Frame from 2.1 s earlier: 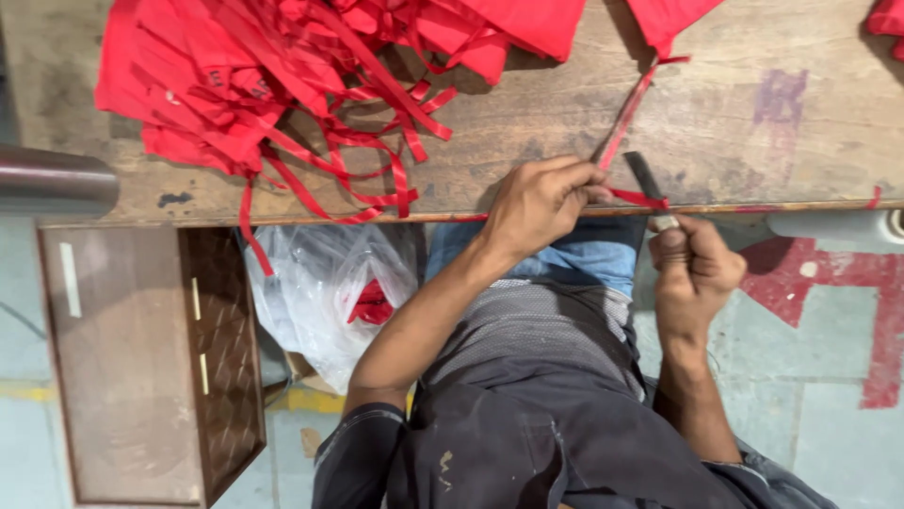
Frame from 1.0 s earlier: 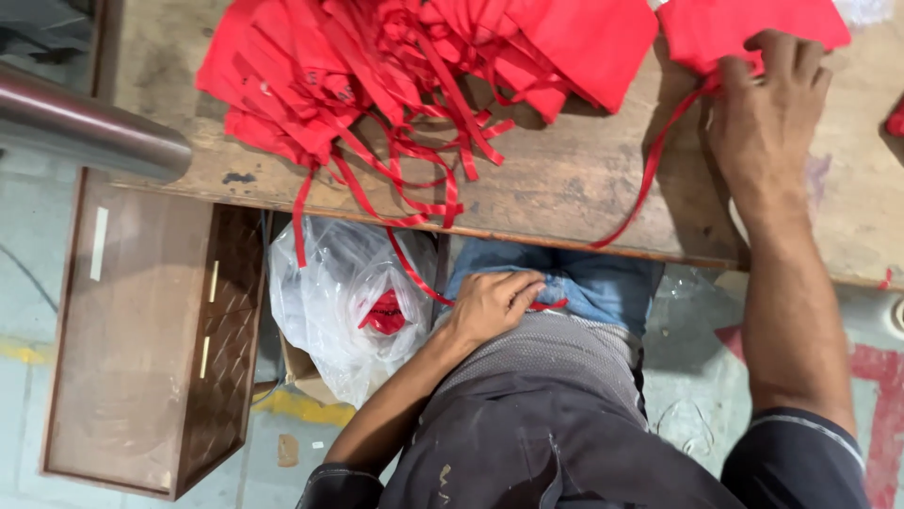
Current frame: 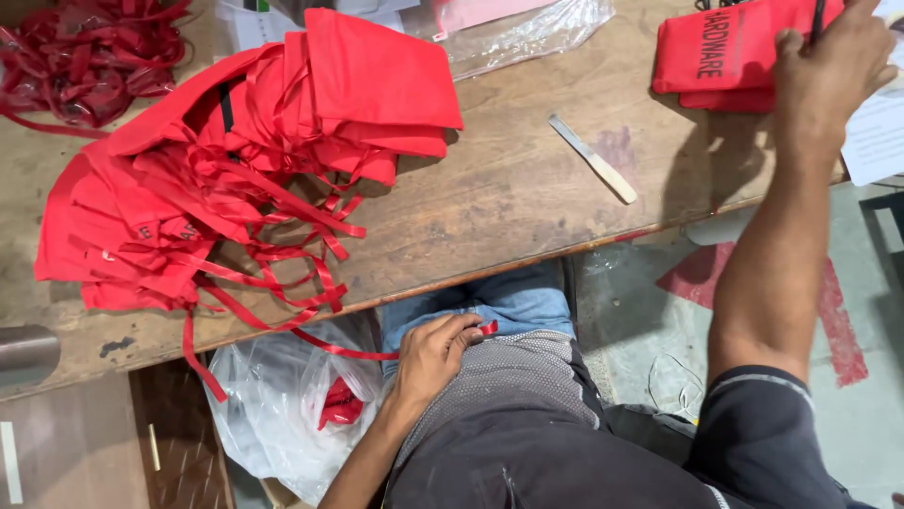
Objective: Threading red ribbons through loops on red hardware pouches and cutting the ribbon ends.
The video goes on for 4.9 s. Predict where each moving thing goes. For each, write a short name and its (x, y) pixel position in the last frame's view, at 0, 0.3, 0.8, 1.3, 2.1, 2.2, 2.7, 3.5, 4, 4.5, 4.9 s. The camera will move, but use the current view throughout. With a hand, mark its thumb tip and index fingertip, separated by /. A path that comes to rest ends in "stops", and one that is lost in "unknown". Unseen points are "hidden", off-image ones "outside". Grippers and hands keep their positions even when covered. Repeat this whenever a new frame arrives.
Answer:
red hardware pouch: (732, 48) (695, 41) (492, 151) (490, 159) (504, 176) (503, 181) (498, 185) stops
long red ribbon: (353, 352) (363, 339) (376, 329) (413, 316) (404, 300) (403, 305) (404, 304) (403, 310) (395, 304) stops
left hand: (476, 330)/(478, 319) (477, 322)/(479, 311) (489, 318)/(494, 305) (534, 291)/(530, 277) (518, 262)/(529, 248) (511, 267)/(521, 252) (511, 269)/(511, 247) (501, 266)/(507, 249) (491, 268)/(499, 250) (487, 275)/(497, 245) (488, 270)/(491, 251)
right hand: (800, 39)/(851, 2) (762, 11)/(758, 44) (546, 161)/(543, 152) (550, 281)/(542, 267) (569, 257)/(550, 256) (557, 255)/(539, 260) (548, 264)/(532, 266) (530, 287)/(529, 283) (520, 279)/(546, 266) (515, 278)/(546, 257) (510, 278)/(538, 247)

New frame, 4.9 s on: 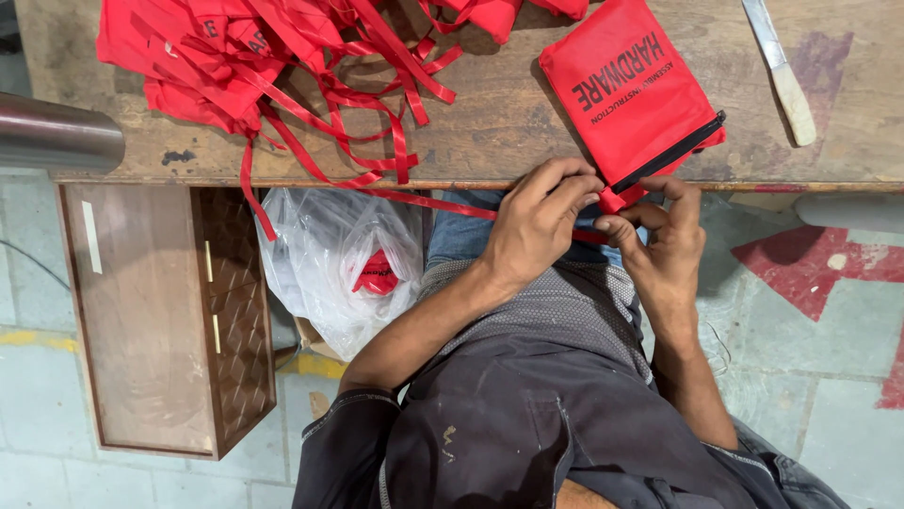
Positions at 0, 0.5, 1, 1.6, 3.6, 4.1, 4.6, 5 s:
red hardware pouch: (633, 98) (632, 94) (633, 97) (544, 149) hidden hidden (543, 275) (539, 233)
long red ribbon: (459, 209) (455, 199) (442, 211) (364, 208) (386, 237) (403, 219) (368, 252) (356, 217)
left hand: (583, 197)/(597, 177) (595, 218)/(588, 199) (582, 223)/(590, 210) (483, 249)/(503, 241) (509, 274)/(500, 211) (522, 237)/(506, 199) (518, 274)/(536, 262) (531, 240)/(548, 230)
right hand: (601, 213)/(650, 185) (602, 211)/(600, 185) (593, 214)/(596, 197) (538, 237)/(537, 230) unknown

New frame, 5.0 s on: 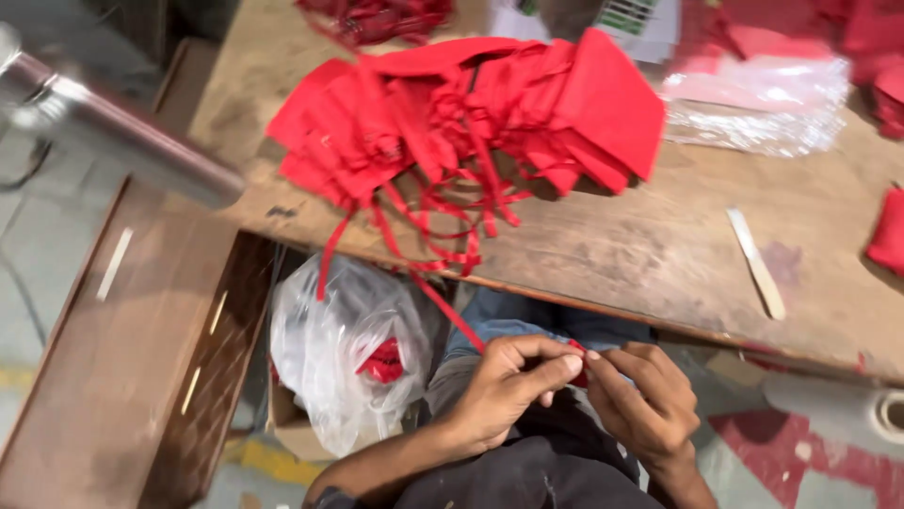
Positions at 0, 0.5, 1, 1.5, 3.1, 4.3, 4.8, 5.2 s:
red hardware pouch: (576, 365) (596, 379) (584, 376) (581, 377) hidden hidden hidden hidden
long red ribbon: (452, 314) (475, 314) (474, 312) (477, 304) hidden hidden hidden (499, 276)
left hand: (575, 364)/(586, 362) (587, 375)/(595, 376) (560, 368)/(570, 375) (571, 359)/(580, 340) (510, 281)/(514, 249) unknown
right hand: (596, 356)/(598, 351) (618, 360)/(618, 358) (620, 370)/(621, 362) (599, 334)/(595, 341) outside (431, 441)/(432, 443) (488, 354)/(483, 353) (594, 270)/(591, 261)

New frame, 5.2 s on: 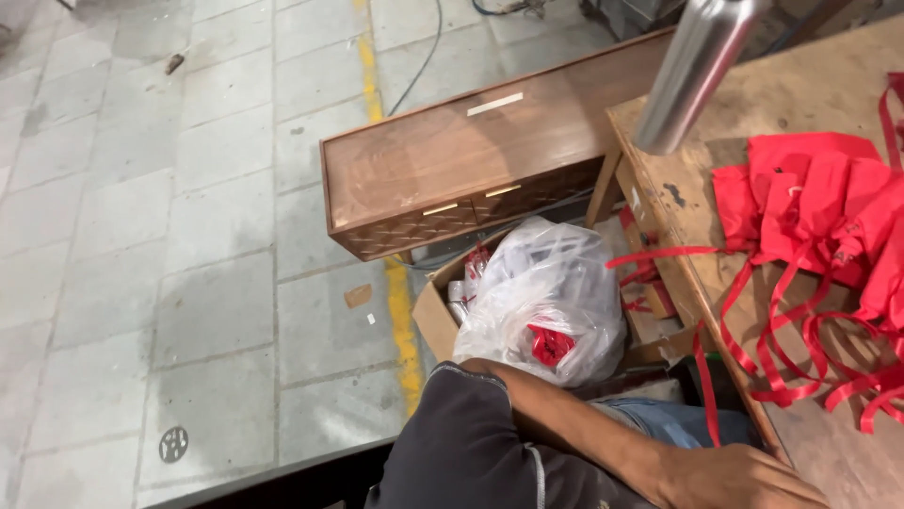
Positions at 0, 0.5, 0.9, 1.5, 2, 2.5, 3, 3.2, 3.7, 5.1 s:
long red ribbon: (705, 385) (726, 387) (744, 396) (741, 411) (781, 440) (765, 448) (685, 430) (693, 423) (687, 412) outside
right hand: (784, 491)/(793, 484) outside outside outside outside outside outside outside outside outside

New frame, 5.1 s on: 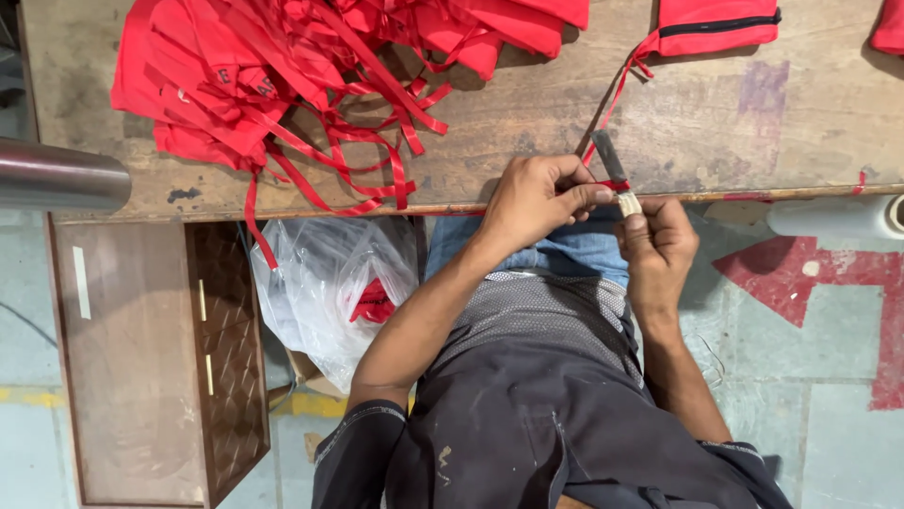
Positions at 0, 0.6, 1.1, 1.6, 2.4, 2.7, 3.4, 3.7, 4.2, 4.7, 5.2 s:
knife with pale handle: (624, 194) (885, 174) (795, 125) stops
red hardware pouch: (718, 23) (718, 23) outside outside outside outside hidden hidden hidden hidden hidden
red hardware pouch: (890, 25) (890, 25) hidden hidden hidden (887, 32) (588, 115) (588, 115) (598, 108) (610, 138) (606, 143)
long red ribbon: (600, 185) (432, 222) (409, 278) (406, 274) (414, 274) (418, 272) (441, 255) (451, 254) (459, 232) (483, 223) (469, 229)
left hand: (607, 193)/(595, 195) (600, 214)/(582, 139) (546, 286)/(529, 216) (542, 276)/(529, 222) (543, 272)/(541, 242) (543, 265)/(542, 246) (564, 258)/(558, 211) (564, 260)/(546, 181) (570, 214)/(596, 189) (603, 244)/(611, 227) (597, 242)/(603, 221)
right hand: (632, 211)/(628, 213) (872, 206)/(864, 199) (703, 59)/(702, 28) outside unknown

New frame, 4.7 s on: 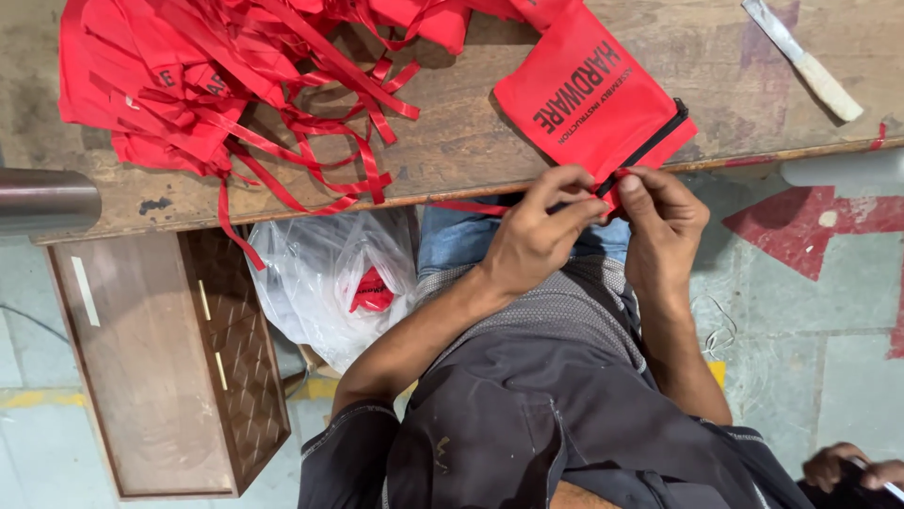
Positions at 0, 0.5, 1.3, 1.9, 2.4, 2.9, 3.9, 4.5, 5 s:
long red ribbon: (469, 208) (455, 215) (452, 214) (451, 213) (452, 212) (453, 210) (454, 212) stops
left hand: (594, 223)/(601, 205) (590, 220)/(596, 197) (589, 224)/(592, 200) (584, 215)/(591, 202) (586, 207)/(568, 198) (588, 203)/(545, 209) (587, 219)/(589, 202) stops
right hand: (636, 183)/(631, 175) (633, 183)/(624, 175) (631, 183)/(627, 172) (630, 183)/(626, 172) (628, 181)/(624, 172) (630, 183)/(622, 175) (629, 190)/(623, 179) (626, 232)/(620, 237) (610, 227)/(603, 228)

